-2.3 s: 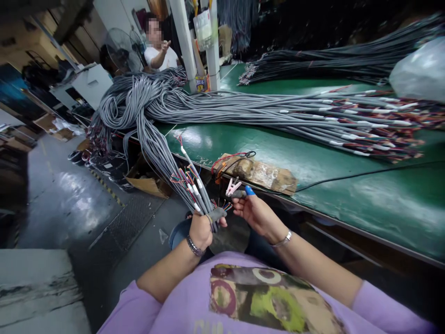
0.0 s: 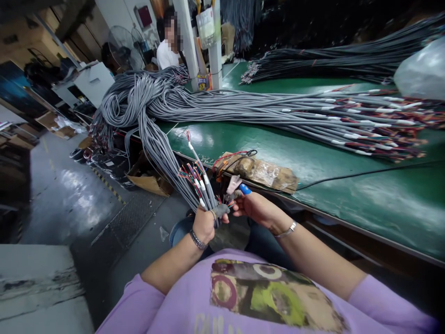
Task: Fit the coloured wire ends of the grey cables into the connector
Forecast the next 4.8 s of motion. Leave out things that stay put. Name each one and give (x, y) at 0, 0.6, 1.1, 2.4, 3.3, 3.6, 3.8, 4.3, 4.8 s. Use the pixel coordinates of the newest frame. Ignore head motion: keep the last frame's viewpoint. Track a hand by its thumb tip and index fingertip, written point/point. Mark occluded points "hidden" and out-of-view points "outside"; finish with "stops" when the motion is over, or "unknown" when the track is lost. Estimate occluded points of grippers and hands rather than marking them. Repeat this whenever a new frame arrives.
bunch of grey cables with coloured wire ends: (206, 196) (203, 191) (205, 190) (214, 201) (210, 202) (200, 202) (198, 198) (206, 191) (209, 188)
left hand: (228, 205)/(226, 209) (225, 201)/(222, 202) (226, 200)/(223, 202) (233, 214)/(231, 216) (230, 212)/(228, 217) (222, 205)/(220, 212) (220, 203)/(217, 209) (229, 200)/(226, 204) (231, 199)/(230, 203)
right hand: (238, 186)/(231, 200) (236, 179)/(231, 188) (237, 181)/(233, 191) (225, 209)/(229, 213) (223, 207)/(228, 212) (225, 205)/(229, 208) (227, 203)/(231, 207) (237, 179)/(232, 190) (240, 175)/(231, 184)

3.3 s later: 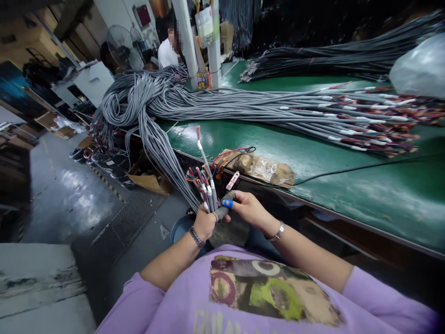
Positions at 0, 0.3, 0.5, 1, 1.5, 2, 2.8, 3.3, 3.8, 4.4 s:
bunch of grey cables with coloured wire ends: (210, 197) (200, 197) (198, 194) (206, 186) (209, 183) (207, 190) (209, 186) (201, 191) stops
left hand: (229, 206)/(227, 212) (222, 200)/(220, 206) (219, 198)/(217, 204) (228, 195)/(226, 199) (230, 194)/(229, 198) (230, 198)/(228, 202) (231, 194)/(228, 197) (225, 196)/(224, 202) (224, 188)/(224, 197) (224, 194)/(222, 199)
right hand: (223, 202)/(227, 207) (224, 199)/(228, 203) (227, 197)/(230, 202) (236, 174)/(231, 185) (238, 170)/(230, 180) (242, 172)/(230, 183) (237, 174)/(231, 180) stops

